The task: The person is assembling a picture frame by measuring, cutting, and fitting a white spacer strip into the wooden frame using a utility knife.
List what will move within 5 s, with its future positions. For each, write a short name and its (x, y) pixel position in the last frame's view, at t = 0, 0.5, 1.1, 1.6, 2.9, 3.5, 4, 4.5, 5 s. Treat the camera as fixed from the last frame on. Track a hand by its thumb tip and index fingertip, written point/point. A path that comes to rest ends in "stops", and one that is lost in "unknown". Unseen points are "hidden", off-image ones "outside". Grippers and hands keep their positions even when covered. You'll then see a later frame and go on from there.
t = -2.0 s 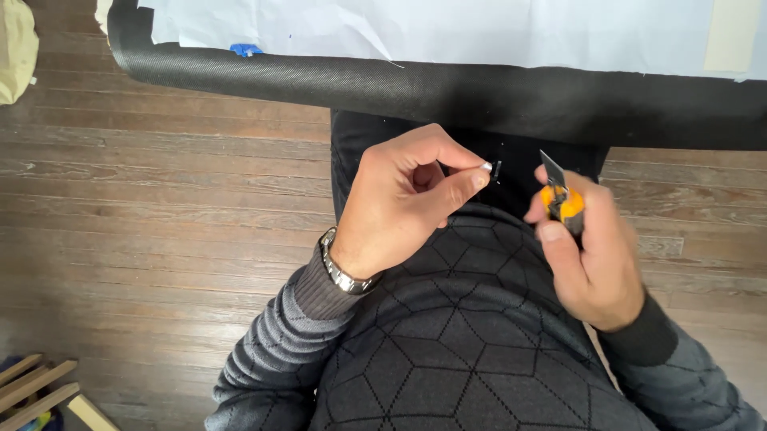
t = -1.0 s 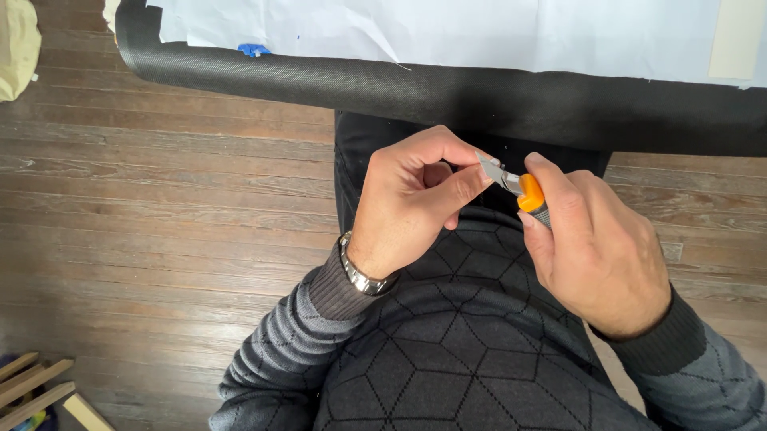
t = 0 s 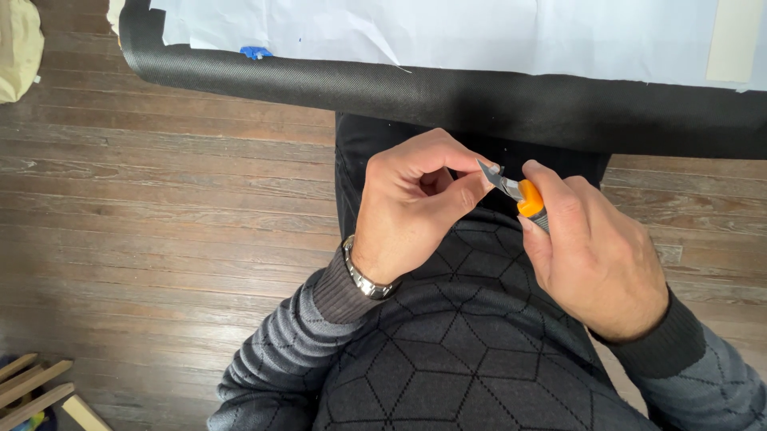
orange and black utility knife: (535, 206) (535, 207) (533, 209) (534, 209) (574, 167) (565, 169) (564, 192) (545, 222) (543, 223)
thin white spacer strip: (494, 169) (496, 172) (429, 200) (431, 200) (366, 136) (376, 188) (415, 195) (425, 164) (423, 162)
left hand: (486, 177)/(487, 173) (480, 184)/(486, 177) (480, 187)/(487, 176) (481, 186)/(485, 179) (191, 104)/(194, 101) (479, 191)/(498, 152) (495, 192)/(504, 173) (510, 213)/(517, 197) (518, 222)/(522, 202)
right hand: (523, 223)/(534, 162) (522, 220)/(534, 162) (520, 222)/(533, 164) (520, 220)/(533, 166) (524, 184)/(526, 179) (510, 181)/(518, 174) (554, 187)/(554, 159) (526, 208)/(538, 200) (522, 210)/(538, 203)

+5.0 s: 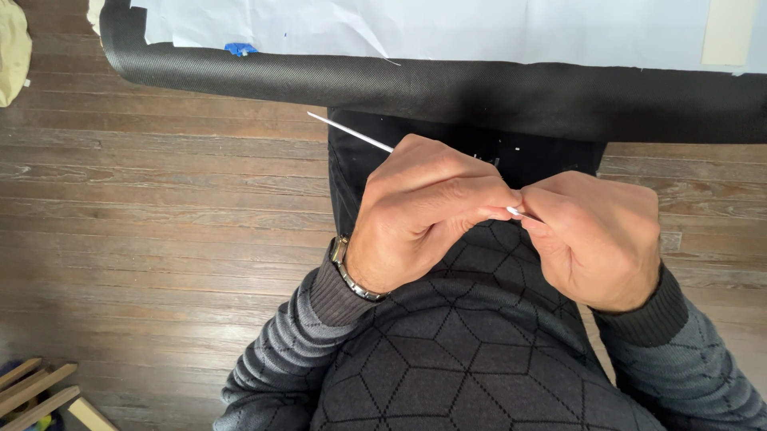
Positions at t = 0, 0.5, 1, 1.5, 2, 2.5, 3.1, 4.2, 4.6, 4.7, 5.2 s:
orange and black utility knife: (536, 219) (577, 183) (568, 177) (564, 187) (552, 189) (529, 201) (528, 218) (532, 218) stops
thin white spacer strip: (412, 159) (336, 172) (331, 174) (405, 150) (376, 166) (393, 179) (395, 168) stops
left hand: (510, 218)/(513, 198) (480, 198)/(494, 167) (476, 190)/(489, 159) (485, 195)/(487, 176) (488, 193)/(496, 176) (497, 201)/(500, 181) (501, 214)/(504, 199) (505, 215)/(511, 200) (507, 217)/(513, 199) stops
right hand: (514, 206)/(530, 199) (563, 177)/(556, 174) (556, 170)/(552, 172) (548, 181)/(544, 173) (537, 184)/(533, 179) (513, 196)/(512, 193) (506, 207)/(517, 197) stops

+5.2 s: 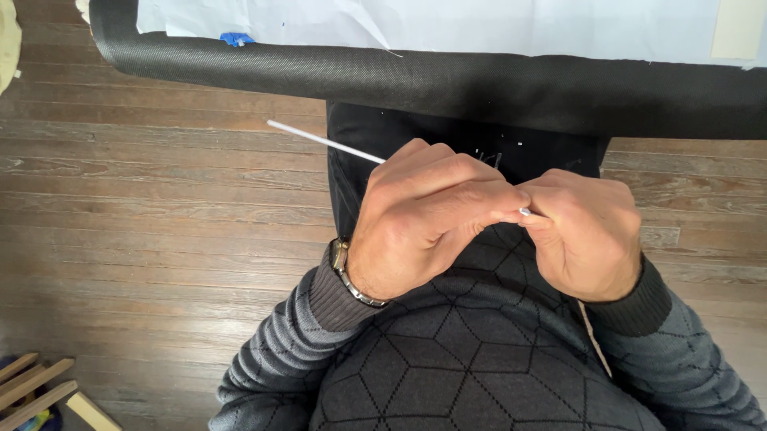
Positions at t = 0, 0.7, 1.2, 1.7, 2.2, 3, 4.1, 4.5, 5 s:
orange and black utility knife: (539, 215) (545, 198) (523, 186) (522, 185) (525, 192) (526, 194) (627, 122) (720, 12) (747, 32)
thin white spacer strip: (395, 165) (484, 154) (481, 151) (480, 150) (486, 160) (422, 192) (459, 172) (396, 194) (379, 200)
left hand: (516, 214)/(524, 197) (477, 163)/(485, 152) (471, 162)/(479, 151) (465, 163)/(474, 152) (474, 169)/(479, 158) (481, 172)/(484, 166) (490, 172)/(499, 145) (504, 174)/(487, 135) (508, 185)/(503, 150)
right hand: (512, 205)/(518, 194) (521, 206)/(539, 164) (507, 198)/(525, 150) (506, 197)/(525, 150) (507, 202)/(527, 158) (506, 201)/(528, 159) (614, 141)/(636, 105) (713, 39)/(722, 21) (510, 176)/(513, 172)

